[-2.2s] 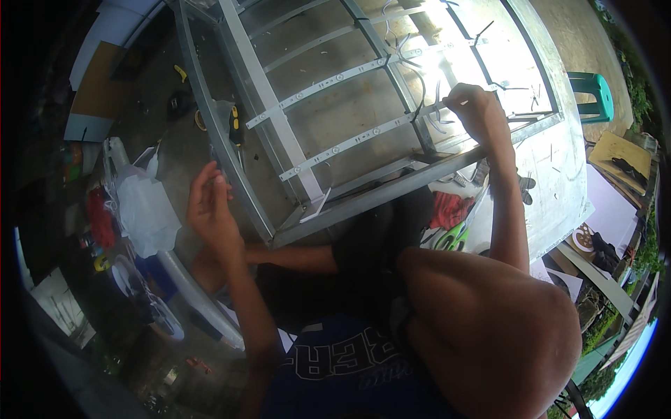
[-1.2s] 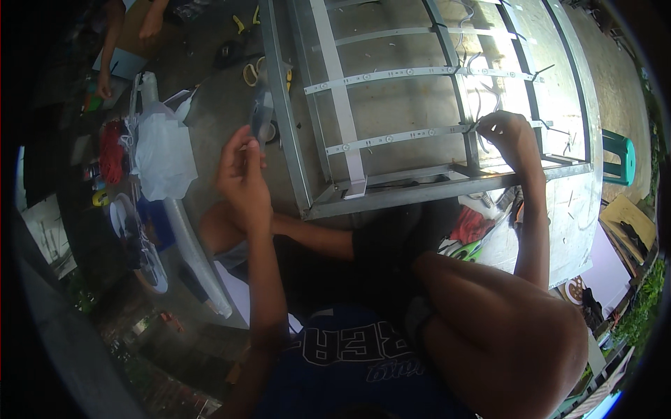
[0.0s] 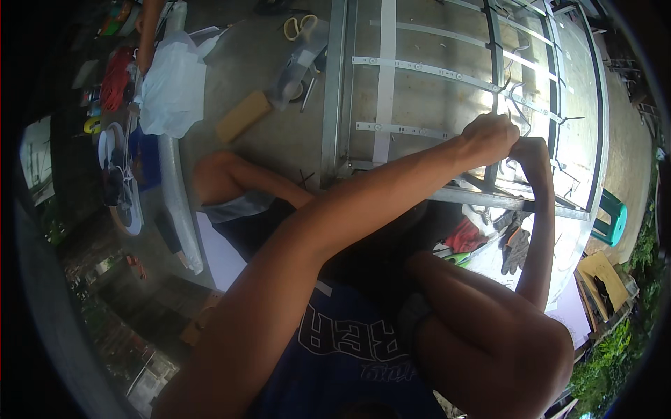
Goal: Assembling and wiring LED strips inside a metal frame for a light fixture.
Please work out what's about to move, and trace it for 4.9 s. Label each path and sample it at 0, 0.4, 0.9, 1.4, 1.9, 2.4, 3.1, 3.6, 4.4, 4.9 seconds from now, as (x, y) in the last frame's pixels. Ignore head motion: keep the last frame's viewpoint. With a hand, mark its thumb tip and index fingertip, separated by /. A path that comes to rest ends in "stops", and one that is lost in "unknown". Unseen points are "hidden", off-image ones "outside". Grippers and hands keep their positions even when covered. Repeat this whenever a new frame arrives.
left hand: (505, 142)/(503, 141) (507, 139)/(508, 140) (411, 80)/(413, 75) (335, 67)/(337, 67) (335, 60)/(333, 59) (342, 59)/(341, 60) (351, 54)/(345, 57) (350, 55)/(344, 57) (357, 57)/(349, 58) (356, 55)/(352, 58)
right hand: (509, 150)/(508, 151) (507, 148)/(508, 145) (555, 147)/(553, 141) (573, 132)/(569, 128) (570, 128)/(564, 122) (574, 130)/(567, 123) (565, 131)/(565, 123) (563, 132)/(565, 122) (566, 130)/(567, 123) (572, 125)/(567, 122)

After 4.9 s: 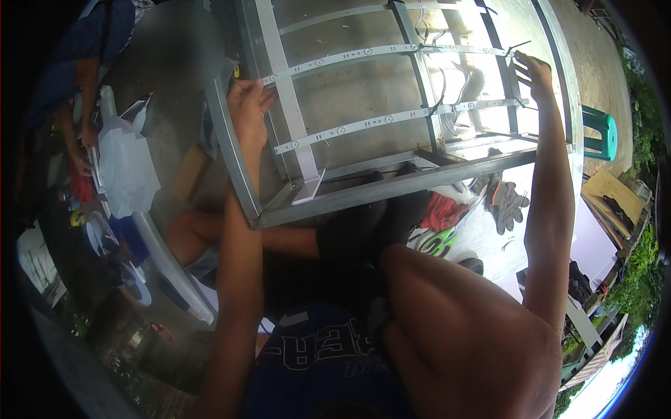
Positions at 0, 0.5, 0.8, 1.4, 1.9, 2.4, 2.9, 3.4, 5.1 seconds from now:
left hand: (260, 79)/(258, 83) (261, 78)/(258, 82) (264, 84)/(262, 88) (262, 80)/(259, 83) (256, 79)/(256, 80) (251, 100)/(253, 96) (167, 132)/(167, 132) (505, 15)/(496, 8) (544, 69)/(544, 68)
right hand: (522, 55)/(516, 53) (461, 31)/(463, 14) (427, 52)/(418, 39) (419, 44)/(419, 41) (411, 44)/(409, 40) (412, 46)/(410, 42) (486, 11)/(481, 4) (526, 59)/(529, 57) (576, 103)/(576, 99)

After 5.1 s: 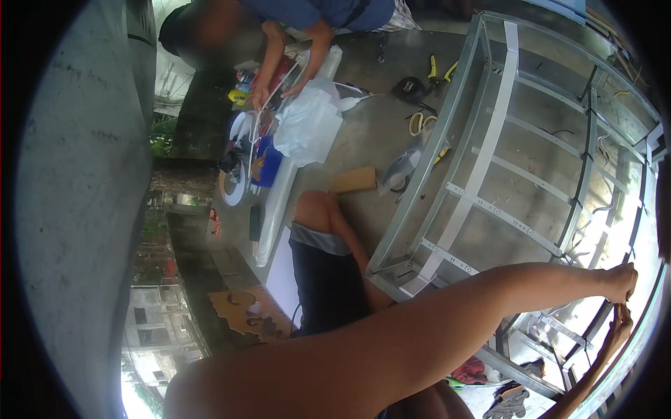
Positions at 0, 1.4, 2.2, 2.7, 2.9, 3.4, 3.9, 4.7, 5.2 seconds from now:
left hand: (615, 298)/(615, 297) (273, 255)/(258, 257) (279, 254)/(264, 256) unknown
right hand: (620, 334)/(623, 330) (507, 211)/(499, 164) (355, 293)/(326, 273) (359, 293)/(327, 273) (356, 299)/(323, 276) (352, 302)/(319, 277) stops

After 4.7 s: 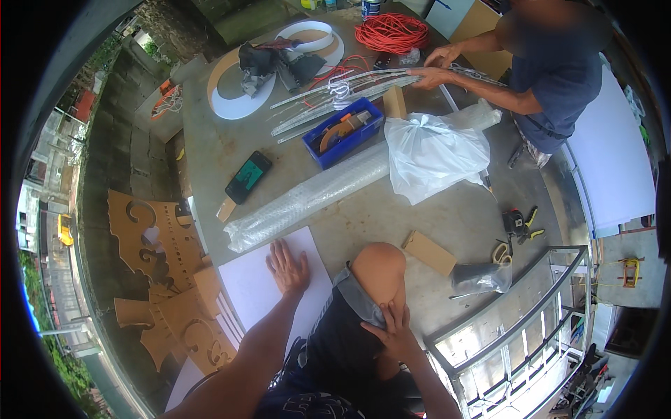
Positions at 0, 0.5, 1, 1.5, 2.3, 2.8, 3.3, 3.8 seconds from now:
right hand: (375, 357)/(362, 326) (375, 356)/(362, 326) (378, 352)/(369, 320) (378, 111)/(380, 111) (382, 397)/(372, 388) outside/(389, 412) outside/(391, 412) outside/(400, 412)

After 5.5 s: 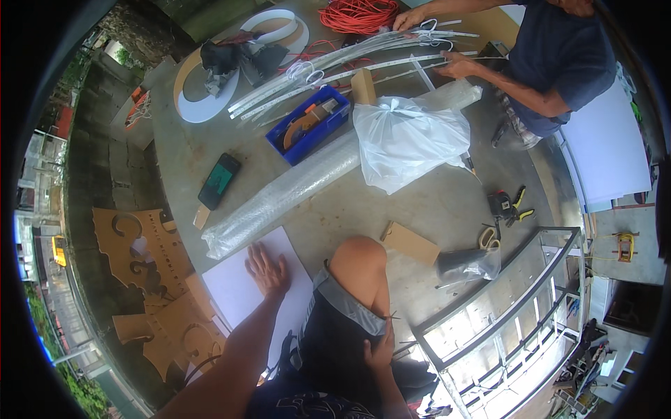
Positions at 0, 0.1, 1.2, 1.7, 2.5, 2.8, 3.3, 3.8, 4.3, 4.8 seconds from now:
small brown cardboard box: (411, 243) (411, 243) (411, 243) (411, 243) (411, 243) (411, 243) (411, 243) (412, 246) (377, 241) hidden
right hand: (363, 340)/(388, 320) (364, 339)/(388, 319) (365, 335)/(387, 317) (363, 337)/(386, 317) (363, 332)/(384, 324) (361, 331)/(382, 322) (364, 331)/(384, 322) (384, 235)/(382, 226) (377, 220)/(381, 216) (372, 212)/(380, 211)

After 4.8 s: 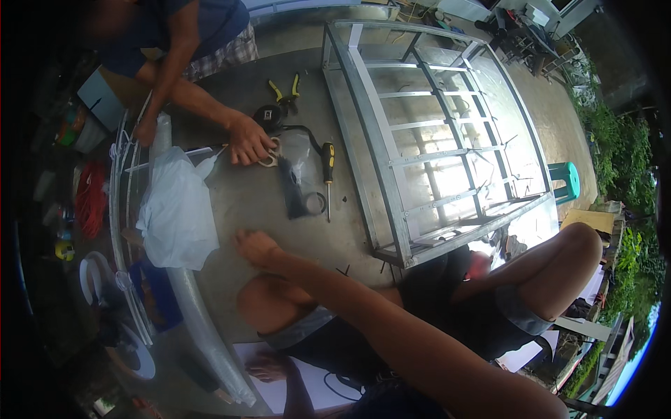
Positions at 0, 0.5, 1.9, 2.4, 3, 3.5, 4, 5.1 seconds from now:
small brown cardboard box: hidden hidden (325, 246) (310, 269) (300, 291) (305, 288) (329, 267) (329, 276)
right hand: (244, 257)/(247, 248) (256, 268)/(256, 265) (322, 227)/(307, 229) (313, 242)/(297, 249) (290, 268)/(291, 258) (297, 259)/(304, 258) (324, 238)/(317, 252) (333, 247)/(321, 255)

